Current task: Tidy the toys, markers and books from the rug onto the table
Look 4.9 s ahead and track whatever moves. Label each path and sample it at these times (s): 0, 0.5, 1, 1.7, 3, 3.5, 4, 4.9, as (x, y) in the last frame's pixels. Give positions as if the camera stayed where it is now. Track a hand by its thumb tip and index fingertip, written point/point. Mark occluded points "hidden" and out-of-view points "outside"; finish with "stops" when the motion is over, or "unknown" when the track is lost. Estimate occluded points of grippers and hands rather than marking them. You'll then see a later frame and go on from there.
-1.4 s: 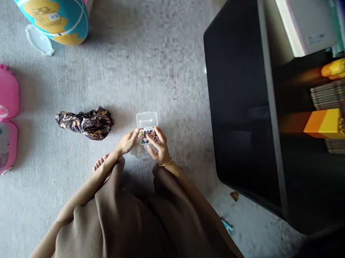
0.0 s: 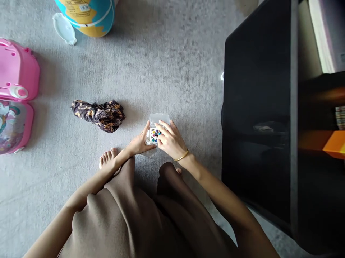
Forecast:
right hand: (159, 136)/(156, 140) (165, 139)/(162, 141) (190, 133)/(189, 123) (156, 136)/(155, 137) (159, 137)/(173, 119) (173, 132)/(173, 120) stops

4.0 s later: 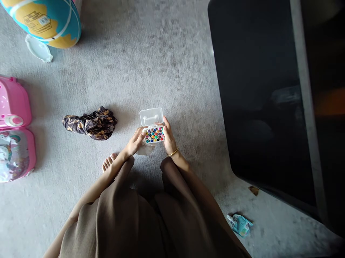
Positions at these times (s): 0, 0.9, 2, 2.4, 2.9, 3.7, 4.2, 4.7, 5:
left hand: (144, 132)/(149, 128) (149, 141)/(150, 127) (152, 140)/(153, 127) (152, 140)/(153, 126) (147, 133)/(151, 128) (151, 137)/(152, 129) (152, 135)/(151, 129) (148, 131)/(151, 129) (145, 128)/(151, 132)
right hand: (166, 126)/(164, 116) (164, 126)/(163, 116) (164, 126)/(164, 116) (167, 126)/(163, 120) (162, 133)/(161, 123) (158, 135)/(159, 126) (155, 134)/(158, 129) (160, 128)/(158, 128) (155, 132)/(160, 129)

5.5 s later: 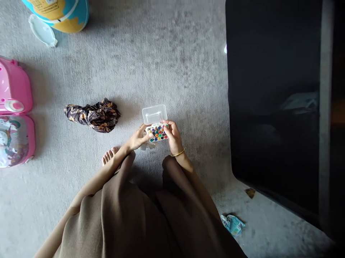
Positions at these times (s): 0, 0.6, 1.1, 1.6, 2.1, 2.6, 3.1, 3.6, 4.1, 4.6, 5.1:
left hand: (154, 133)/(155, 124) (157, 140)/(155, 125) stops
right hand: (165, 126)/(164, 122) (150, 132)/(162, 124) (155, 128)/(161, 126) (158, 127)/(161, 126) (163, 124)/(161, 125) (162, 125)/(159, 124) (153, 132)/(159, 123) (159, 130)/(160, 123) (162, 127)/(160, 123) (167, 128)/(162, 121) (167, 135)/(165, 121)

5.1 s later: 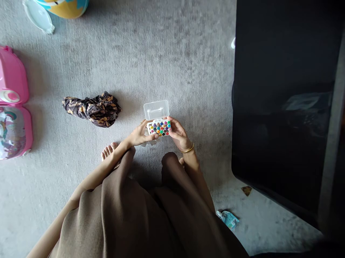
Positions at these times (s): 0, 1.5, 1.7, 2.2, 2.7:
right hand: (169, 132)/(167, 118) (157, 137)/(163, 118) (157, 133)/(163, 118) (152, 135)/(161, 119) (176, 121)/(172, 110)

